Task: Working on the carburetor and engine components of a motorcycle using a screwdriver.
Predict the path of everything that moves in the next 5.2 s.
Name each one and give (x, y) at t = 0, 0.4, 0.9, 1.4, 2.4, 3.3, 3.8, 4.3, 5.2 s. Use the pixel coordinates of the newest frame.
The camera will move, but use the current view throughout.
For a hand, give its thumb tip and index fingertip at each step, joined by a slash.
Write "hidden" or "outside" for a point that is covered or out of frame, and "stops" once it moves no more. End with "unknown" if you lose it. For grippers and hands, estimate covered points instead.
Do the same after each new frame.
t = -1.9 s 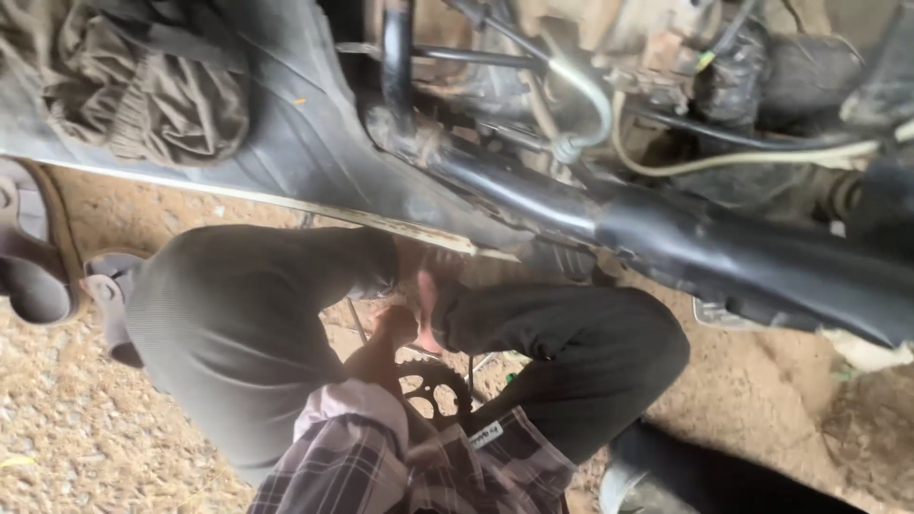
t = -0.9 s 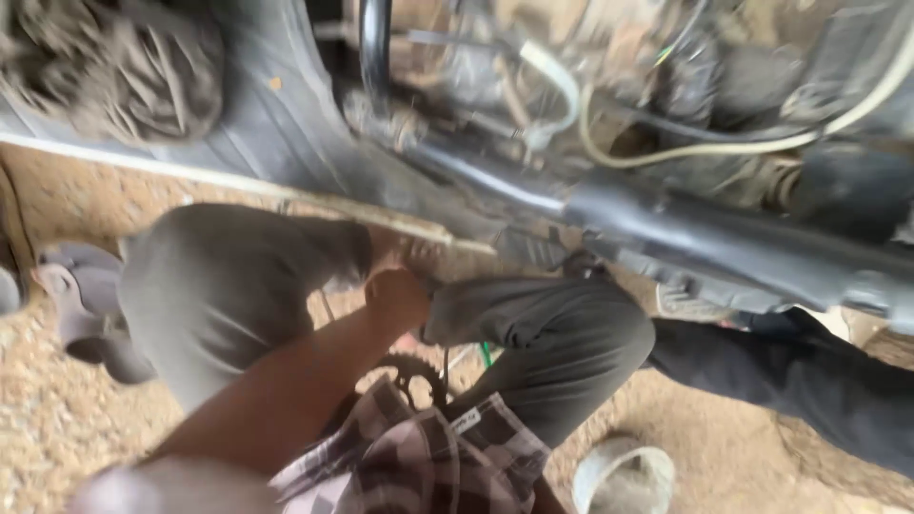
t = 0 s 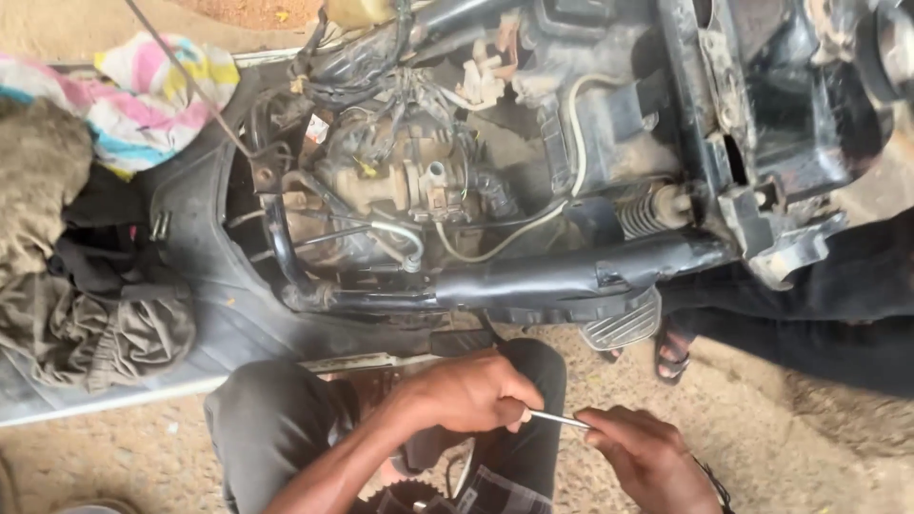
thin metal rod tool: (560, 420) (632, 324) (522, 254) (537, 136) (520, 123) hidden hidden hidden hidden
left hand: (519, 408)/(537, 413) (543, 322)/(562, 322) (472, 290)/(495, 301) (339, 161)/(353, 160) (339, 145)/(345, 136) (336, 144)/(335, 132) (373, 208)/(375, 211) (378, 214)/(367, 209) (351, 159)/(355, 155)
right hand: (590, 442)/(588, 411) (721, 343)/(707, 324) (547, 228)/(534, 209) (572, 100)/(575, 94) (531, 105)/(543, 98) unknown

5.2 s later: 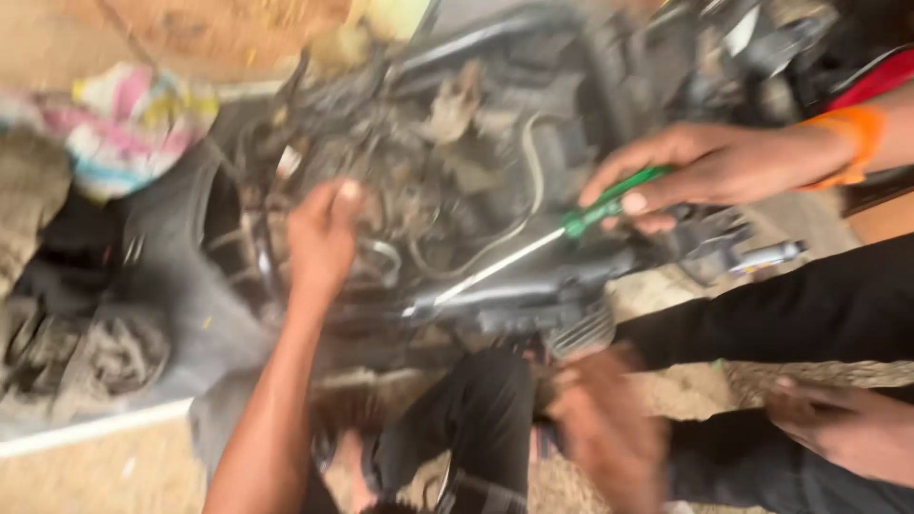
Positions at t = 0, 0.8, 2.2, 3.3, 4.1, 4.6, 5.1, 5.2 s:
green-handled screwdriver: (560, 233) (531, 237) (505, 385) (477, 221) hidden hidden hidden hidden
left hand: (352, 205)/(354, 202) (311, 191)/(322, 189) (388, 233)/(384, 224) (462, 236)/(478, 206) (468, 217)/(473, 212) (445, 217)/(440, 221) (477, 214)/(475, 208) (484, 213)/(483, 207)
right hand: (642, 340)/(647, 325) (547, 249)/(547, 219) (523, 410)/(518, 379) (516, 213)/(509, 206) (481, 198)/(487, 194) (486, 191)/(489, 193) (480, 190)/(490, 204) (483, 191)/(493, 204)

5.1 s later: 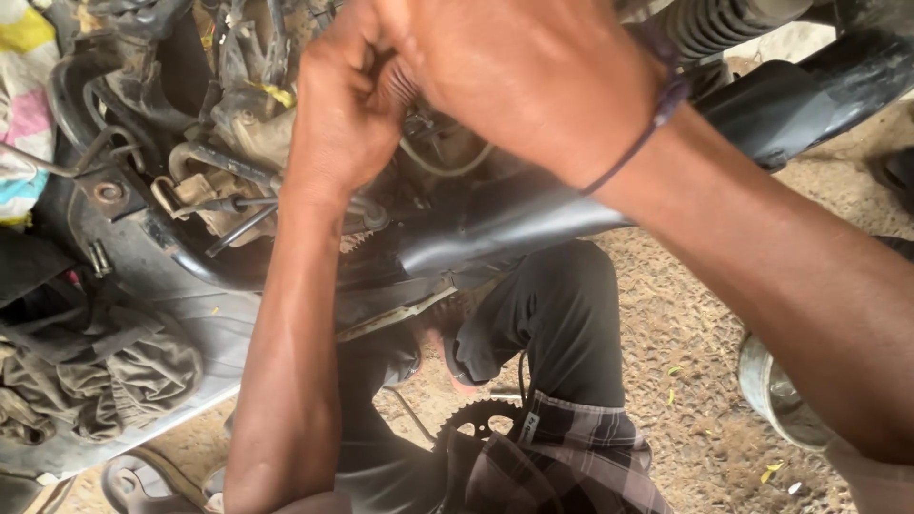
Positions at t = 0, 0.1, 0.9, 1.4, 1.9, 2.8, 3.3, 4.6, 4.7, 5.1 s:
green-handled screwdriver: hidden hidden (399, 11) (389, 3) outside outside outside outside outside outside
left hand: (437, 48)/(428, 34) (443, 45)/(438, 30) (438, 24)/outside (428, 12)/outside outside (417, 27)/(386, 3) (355, 123)/(323, 92) (342, 153)/(343, 137) (341, 146)/(347, 127) (340, 146)/(348, 122)
right hand: (407, 4)/(442, 25) (408, 9)/(447, 27) outside/(459, 15) outside outside outside outside outside outside outside

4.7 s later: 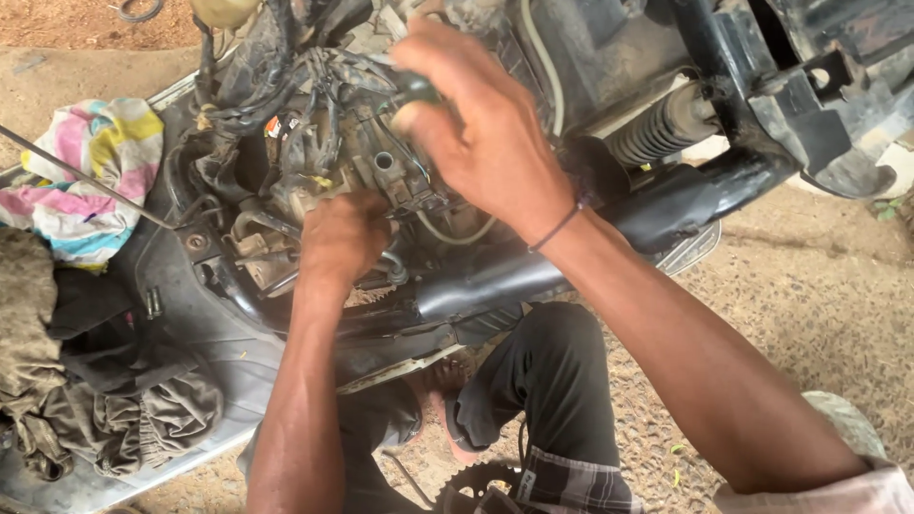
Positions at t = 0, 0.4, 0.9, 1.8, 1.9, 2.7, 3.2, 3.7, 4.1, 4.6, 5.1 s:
green-handled screwdriver: (420, 94) (426, 96) (433, 121) (435, 88) (439, 82) (440, 106) (436, 115) (431, 126) (434, 122) (438, 118) (440, 82)
right hand: (420, 108)/(414, 47) (418, 109)/(408, 48) (402, 122)/(405, 61) (414, 97)/(421, 32) (430, 95)/(434, 47) (448, 96)/(460, 107) (421, 90)/(443, 103) (412, 103)/(421, 102) (404, 114)/(431, 105) (422, 95)/(440, 91) (429, 94)/(438, 62)

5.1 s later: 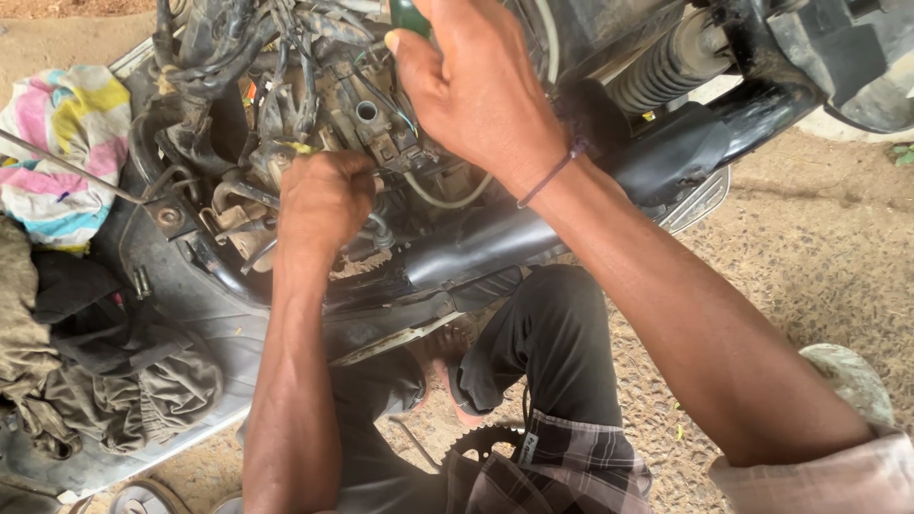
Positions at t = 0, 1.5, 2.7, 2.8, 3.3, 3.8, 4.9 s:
green-handled screwdriver: (408, 23) (393, 30) (417, 34) (439, 19) hidden hidden (421, 44)
left hand: (368, 177)/(375, 162) (387, 169)/(374, 179) (412, 168)/(401, 137) (419, 172)/(409, 132) (436, 175)/(410, 127) (427, 166)/(411, 132) (411, 152)/(389, 127)
right hand: (397, 38)/outside (388, 46)/outside (423, 70)/outside (411, 70)/(397, 2) (428, 84)/(388, 10) (445, 72)/outside (416, 73)/outside

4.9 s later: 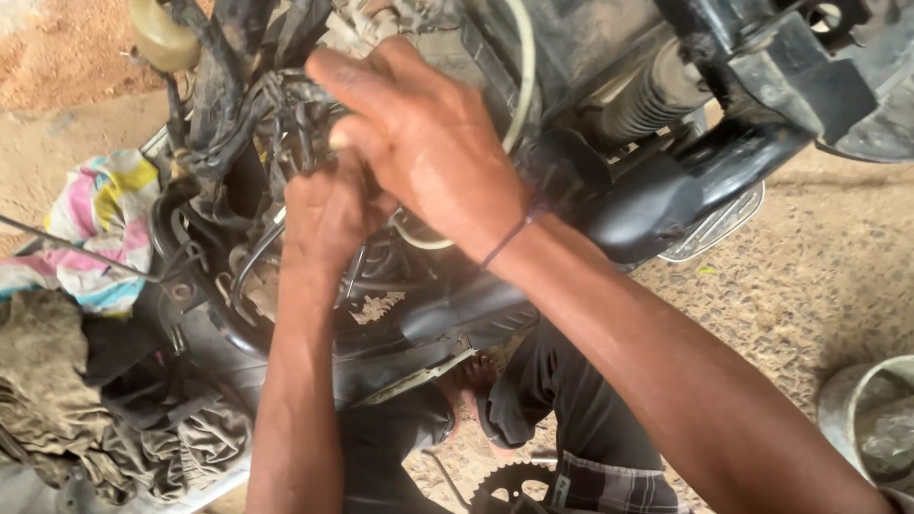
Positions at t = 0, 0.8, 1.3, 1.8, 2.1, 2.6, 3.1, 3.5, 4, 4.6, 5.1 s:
green-handled screwdriver: (347, 109) (357, 141) (363, 163) (375, 176) (358, 178) (364, 184) (345, 188) (382, 176) (361, 196) (385, 164) (381, 183)
left hand: (386, 192)/(360, 171) (368, 221)/(349, 178) (350, 219)/(320, 178) (356, 221)/(329, 174) (355, 219)/(331, 172) (352, 214)/(335, 173) (353, 203)/(344, 175) (406, 192)/(371, 135) (414, 177)/(367, 171) (410, 172)/(389, 165) (414, 198)/(375, 169)
right hand: (346, 137)/(319, 68) (360, 137)/(301, 108) (372, 137)/(355, 112) (383, 155)/(371, 116) (362, 161)/(355, 125) (356, 193)/(402, 139) (344, 177)/(356, 136) (381, 177)/(351, 166) (346, 194)/(351, 184) (393, 191)/(389, 178) (414, 208)/(357, 196)

